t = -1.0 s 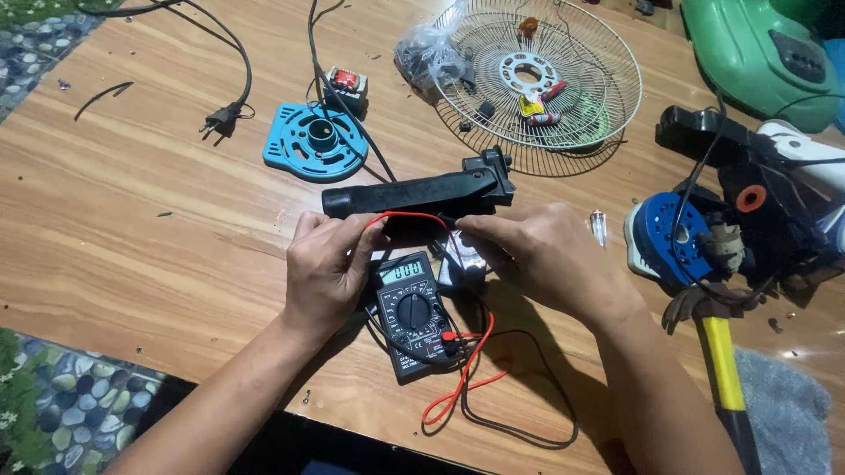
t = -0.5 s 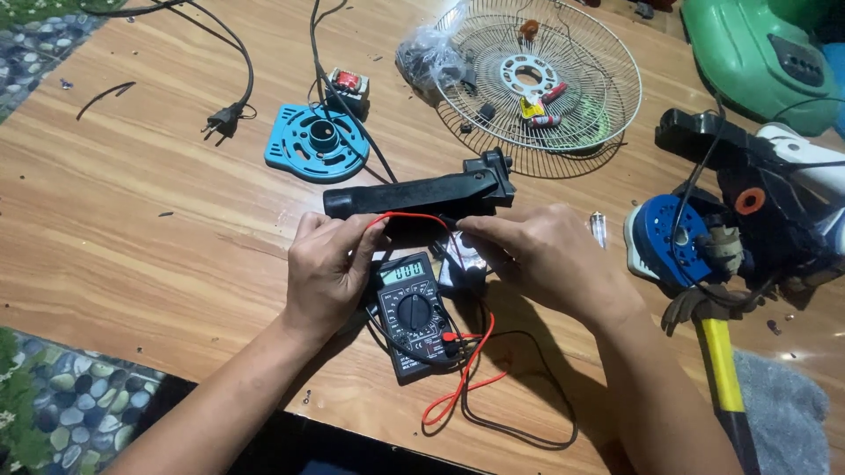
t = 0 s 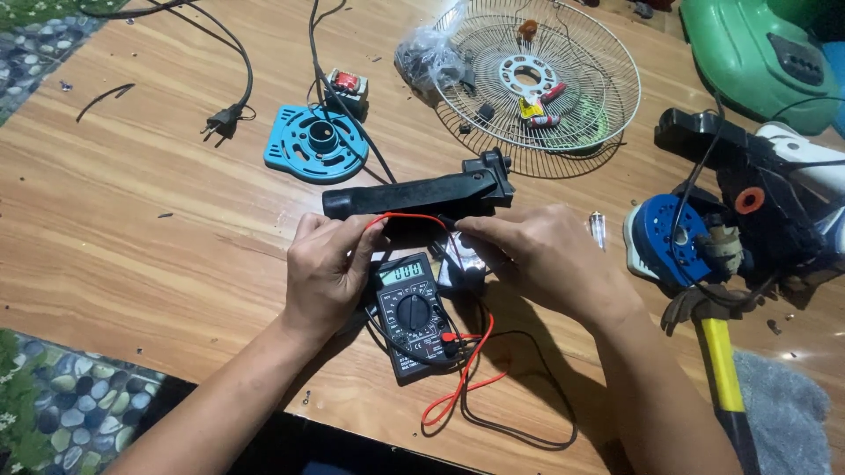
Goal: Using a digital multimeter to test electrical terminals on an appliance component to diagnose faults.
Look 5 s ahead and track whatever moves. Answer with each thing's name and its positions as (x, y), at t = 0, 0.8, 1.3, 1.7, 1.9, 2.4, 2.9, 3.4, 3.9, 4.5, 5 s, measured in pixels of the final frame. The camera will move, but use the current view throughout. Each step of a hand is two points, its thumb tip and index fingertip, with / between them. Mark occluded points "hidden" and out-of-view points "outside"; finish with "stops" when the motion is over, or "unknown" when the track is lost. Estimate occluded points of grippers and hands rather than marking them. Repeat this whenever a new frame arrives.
red multimeter test probe with lead: (379, 219) (378, 219) (378, 219) (386, 217) (388, 216) stops
left hand: (375, 230)/(386, 221) (374, 229)/(386, 222) (376, 231)/(385, 221) (379, 228)/(394, 211) (380, 228)/(395, 209) (391, 230)/(406, 211) stops

